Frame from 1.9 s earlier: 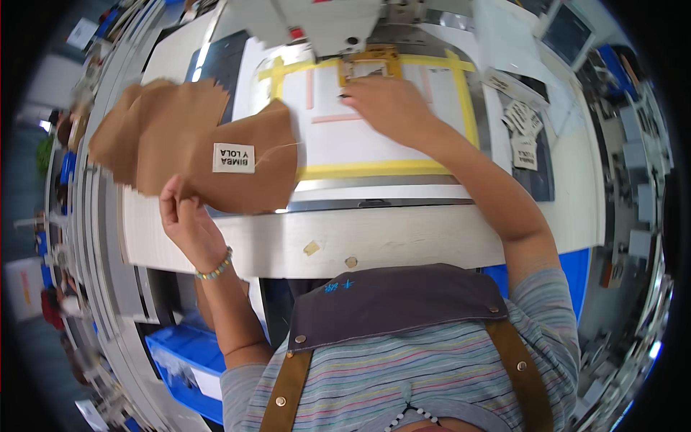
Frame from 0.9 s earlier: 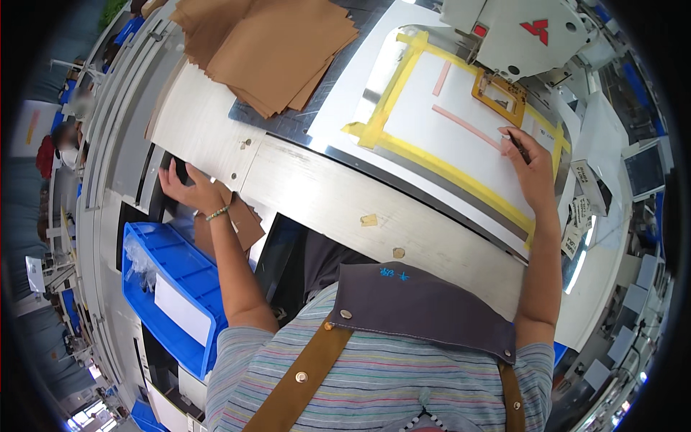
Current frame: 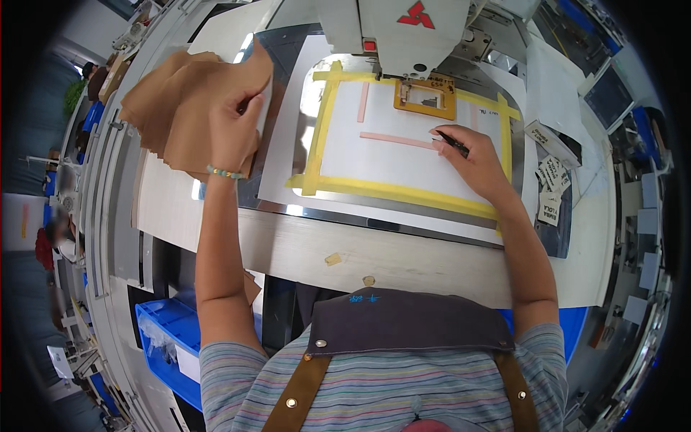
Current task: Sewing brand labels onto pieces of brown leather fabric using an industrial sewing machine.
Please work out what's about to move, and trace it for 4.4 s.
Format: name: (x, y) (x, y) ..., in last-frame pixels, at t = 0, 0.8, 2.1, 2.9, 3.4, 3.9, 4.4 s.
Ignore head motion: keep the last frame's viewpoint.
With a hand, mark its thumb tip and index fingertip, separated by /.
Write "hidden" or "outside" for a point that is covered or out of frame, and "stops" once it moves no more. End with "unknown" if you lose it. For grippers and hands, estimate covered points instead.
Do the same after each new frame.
brown leather piece: (235, 97) (341, 110) (424, 126) (422, 124) (422, 127) (431, 145) (431, 145)
black thread snips: (452, 143) (389, 184) (460, 193) (462, 194) (459, 190) (497, 156) (497, 156)
left hand: (259, 95)/(257, 93) (326, 177)/(325, 158) (358, 152)/(369, 127) (357, 157)/(373, 126) (358, 153)/(371, 128) outside outside
right hand: (435, 146)/(435, 133) (403, 166)/(395, 161) (467, 185)/(460, 159) (465, 182)/(461, 155) (465, 180)/(463, 157) (486, 214)/(493, 191) (443, 317)/(441, 303)

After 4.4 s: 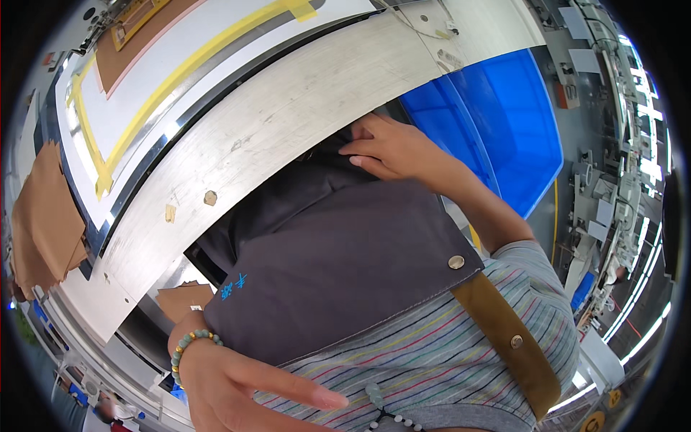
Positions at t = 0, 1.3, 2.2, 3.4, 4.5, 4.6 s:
left hand: outside outside (282, 417)/(287, 398) outside outside outside
right hand: (357, 161)/(343, 149) (338, 144)/(324, 129) (324, 142)/(311, 124) (343, 143)/(328, 134) stops

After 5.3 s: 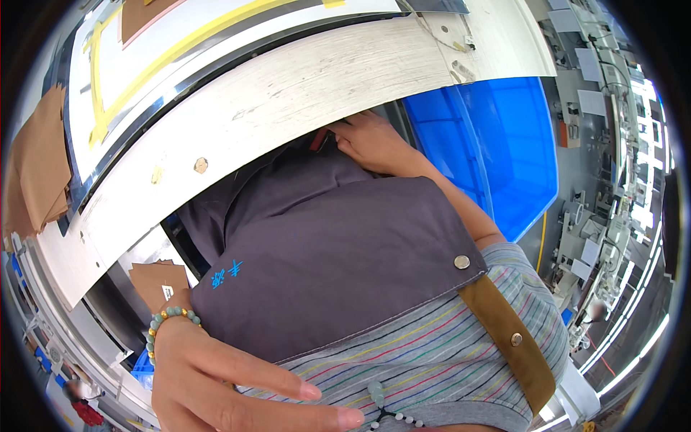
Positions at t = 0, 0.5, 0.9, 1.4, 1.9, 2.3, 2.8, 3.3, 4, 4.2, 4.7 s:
left hand: outside outside outside outside (213, 423)/(195, 408) unknown
right hand: (340, 140)/(320, 125) (342, 140)/(324, 125) (341, 139)/(331, 126) (339, 140)/(338, 134) (377, 164)/(355, 142) (387, 18)/(355, 10) outside outside outside outside outside

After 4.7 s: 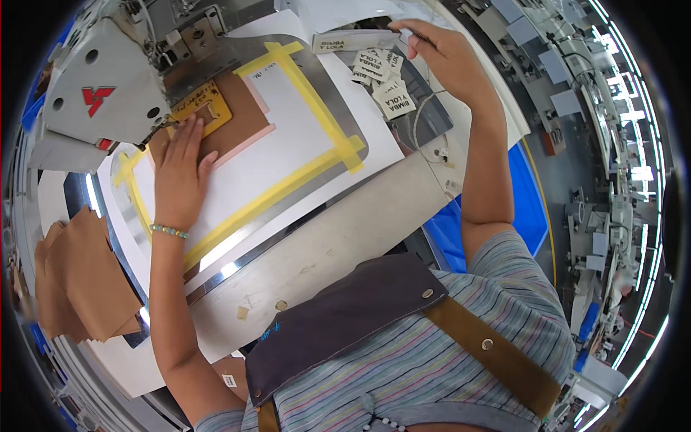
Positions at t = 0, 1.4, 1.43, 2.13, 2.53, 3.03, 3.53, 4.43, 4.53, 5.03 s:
black thread snips: (402, 30) (220, 100) (218, 99) (211, 89) (232, 120) (224, 133) (223, 136) (209, 121) (215, 124) (257, 52)
white BIMBA Y LOLA label: hidden (210, 136) (209, 134) (202, 120) (199, 120) (195, 126) (194, 129) (186, 115) (188, 114) (194, 108)
left hand: (211, 154)/(201, 120) (187, 174)/(180, 157) (183, 172)/(174, 153) (206, 160)/(191, 131) (198, 157)/(190, 133) (183, 163)/(175, 144) (177, 185)/(172, 171) (171, 182)/(166, 166) (173, 179)/(166, 159) (188, 159)/(176, 134)
right hand: (414, 46)/(398, 26) (213, 121)/(217, 121) (209, 115)/(214, 114) (204, 107)/(210, 103) (236, 110)/(215, 119) (226, 130)/(198, 133) (228, 126)/(199, 133) (218, 112)/(195, 117) (223, 111)/(199, 114) (260, 55)/(246, 47)

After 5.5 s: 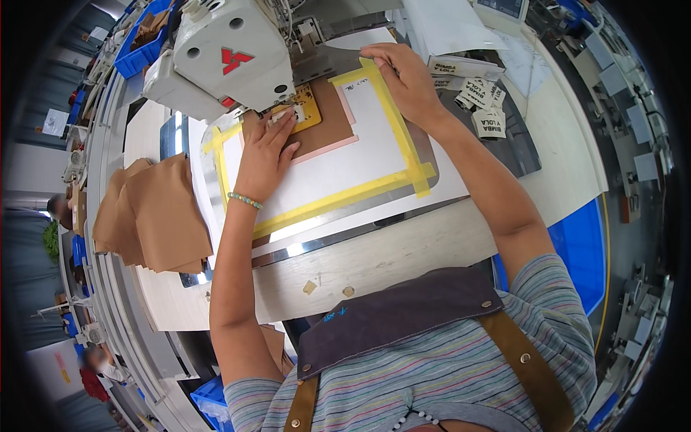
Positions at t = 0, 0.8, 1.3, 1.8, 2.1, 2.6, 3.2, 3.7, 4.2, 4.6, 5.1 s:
brown leather piece: (313, 130) (313, 130) (313, 130) (313, 130) (313, 130) (327, 127) (324, 130) (257, 207) (234, 276) (233, 353) (258, 338)
black thread snips: hidden hidden hidden hidden hidden (357, 100) (358, 171) (294, 141) (366, 113) (413, 85) (457, 87)
white BIMBA Y LOLA label: (287, 114) (289, 116) (287, 112) (285, 107) (285, 107) (285, 107) (322, 134) (241, 200) (212, 288) (231, 357) (239, 355)
left hand: (294, 143)/(292, 118) (289, 144)/(294, 121) (282, 124)/(288, 109) (251, 141)/(239, 125) (266, 140)/(251, 127) (291, 142)/(284, 132) (289, 151)/(284, 133) (234, 253)/(212, 226) (187, 307)/(175, 296) (238, 375)/(226, 372) (267, 340)/(254, 345)
right hand: (378, 62)/(365, 55) (371, 68)/(360, 62) (373, 70)/(363, 64) (365, 77)/(354, 70) (352, 100)/(339, 92) (365, 108)/(362, 95) (361, 159)/(352, 161) (292, 149)/(292, 133) (352, 129)/(349, 117) (404, 92)/(397, 87) (606, 305)/(599, 309)

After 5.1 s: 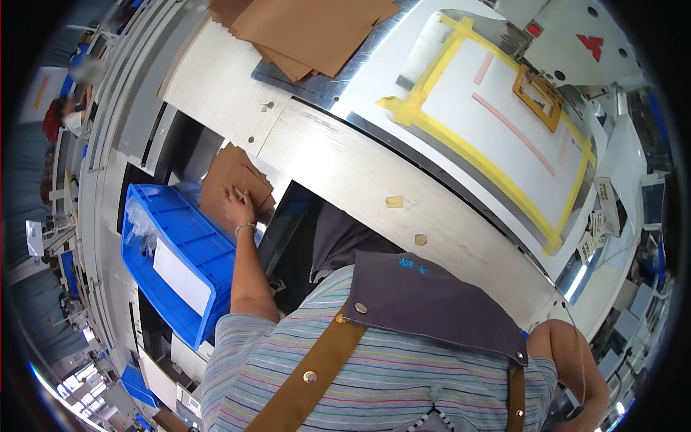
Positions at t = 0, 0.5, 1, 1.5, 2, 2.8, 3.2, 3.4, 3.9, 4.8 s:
brown leather piece: (235, 184) (262, 201) stops
brown leather piece: (313, 27) (313, 27) (321, 7) (326, 21) (389, 27) (482, 75) (467, 75) (478, 76) (526, 117) (534, 120)
brown leather piece with white patch: hidden hidden hidden outside (367, 3) (403, 24) (391, 16) (381, 17) (394, 24) (394, 24)
black thread snips: (605, 215) (622, 264) (630, 318) (638, 273) (602, 211) (512, 169) (457, 151) (494, 127) (537, 151) (532, 188)
white BIMBA Y LOLA label: (215, 187) (231, 194) (252, 203) (252, 203) hidden hidden hidden hidden hidden hidden
left hand: (244, 193)/(228, 187) (270, 87)/(268, 69) (320, 51)/(324, 43) outside (362, 40)/(371, 33) (472, 117)/(481, 107) (394, 65)/(400, 38) (371, 53)/(365, 28) (447, 100)/(469, 96) (461, 121)/(490, 101)
right hand: (560, 419)/(561, 417) (585, 401)/(582, 404) (623, 313)/(621, 294) (633, 253)/(630, 243) (596, 203)/(595, 198) (492, 173)/(481, 140) (477, 148)/(474, 137) (506, 134)/(504, 124) (547, 160)/(546, 155) (536, 182)/(544, 157)

